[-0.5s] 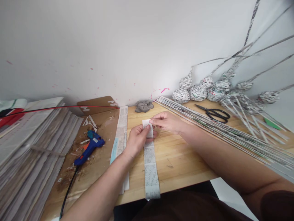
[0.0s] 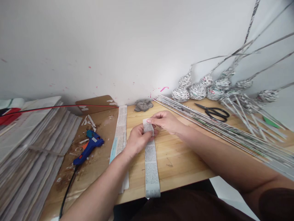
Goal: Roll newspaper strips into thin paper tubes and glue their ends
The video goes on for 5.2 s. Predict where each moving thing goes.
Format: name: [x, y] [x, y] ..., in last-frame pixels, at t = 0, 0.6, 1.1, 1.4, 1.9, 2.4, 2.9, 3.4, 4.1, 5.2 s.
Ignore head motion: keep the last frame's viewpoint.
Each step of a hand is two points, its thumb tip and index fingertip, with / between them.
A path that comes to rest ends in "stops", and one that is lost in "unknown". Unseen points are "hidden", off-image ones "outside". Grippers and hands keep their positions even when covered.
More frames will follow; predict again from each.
left hand: [156, 131]/[157, 127] [156, 128]/[154, 127] [153, 126]/[155, 128] [155, 127]/[158, 128] [156, 128]/[159, 130] [155, 127]/[159, 129] [157, 128]/[158, 129] [156, 128]/[160, 131] [158, 130]/[161, 131] [161, 132]/[164, 133]

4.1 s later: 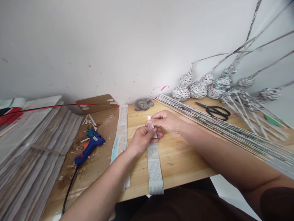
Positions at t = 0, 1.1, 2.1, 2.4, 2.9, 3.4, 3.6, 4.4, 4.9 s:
left hand: [158, 129]/[162, 130] [162, 131]/[165, 132] [161, 130]/[166, 134] [159, 129]/[164, 133] [160, 129]/[164, 133] stops
right hand: [148, 123]/[149, 127] [149, 121]/[154, 123] [149, 121]/[155, 123] [149, 122]/[151, 125] [149, 119]/[149, 123] stops

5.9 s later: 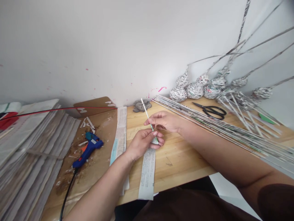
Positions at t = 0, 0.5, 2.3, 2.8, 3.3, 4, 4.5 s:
newspaper strip / paper tube: [150, 152] [151, 151] [152, 150] [149, 146] [148, 145] [147, 145] [151, 147]
left hand: [159, 132]/[163, 136] [159, 132]/[163, 137] [157, 131]/[162, 135] [153, 128]/[157, 131] [151, 126]/[156, 132] [152, 126]/[155, 130] [158, 131]/[160, 135]
right hand: [147, 120]/[147, 124] [147, 120]/[150, 122] [147, 113]/[150, 118] unknown

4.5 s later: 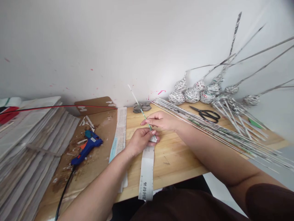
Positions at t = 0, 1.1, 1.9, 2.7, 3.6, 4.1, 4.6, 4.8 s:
newspaper strip / paper tube: [150, 145] [155, 142] [154, 140] [155, 140] stops
left hand: [157, 131]/[159, 135] [160, 133]/[162, 137] [159, 132]/[161, 137] [161, 134]/[162, 137] stops
right hand: [146, 121]/[142, 124] [148, 121]/[149, 124] [147, 121]/[151, 125] [149, 121]/[148, 125] [150, 121]/[149, 124] [149, 118]/[147, 121] [150, 115]/[155, 121] [152, 112]/[148, 120]

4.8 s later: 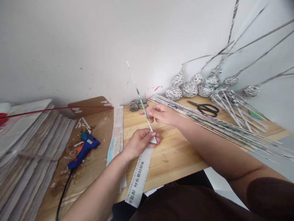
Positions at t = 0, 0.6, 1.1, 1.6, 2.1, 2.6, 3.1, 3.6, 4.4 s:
newspaper strip / paper tube: [153, 138] [154, 139] [154, 139] [154, 140] [154, 139] [154, 136] [154, 134] [153, 132] [152, 129]
right hand: [146, 110]/[143, 118] [145, 119]/[145, 122] [146, 113]/[147, 117] [146, 118]/[148, 120] [146, 118]/[145, 122] [147, 115]/[150, 117] [147, 118]/[147, 120] [148, 114]/[147, 115] [146, 119]/[144, 121]

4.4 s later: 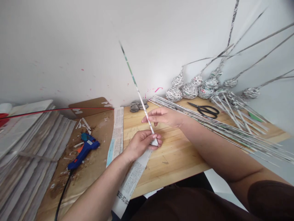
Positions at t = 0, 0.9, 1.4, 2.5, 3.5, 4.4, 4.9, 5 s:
newspaper strip / paper tube: [152, 131] [149, 118] [147, 107] [144, 94] [139, 83] [143, 81] [139, 77] [139, 74]
right hand: [147, 120]/[144, 122] [148, 117]/[144, 119] [148, 119]/[147, 119] [149, 124]/[150, 121] [148, 122]/[145, 126] [151, 124]/[148, 126] [149, 126]/[151, 125] [149, 124]/[152, 122]

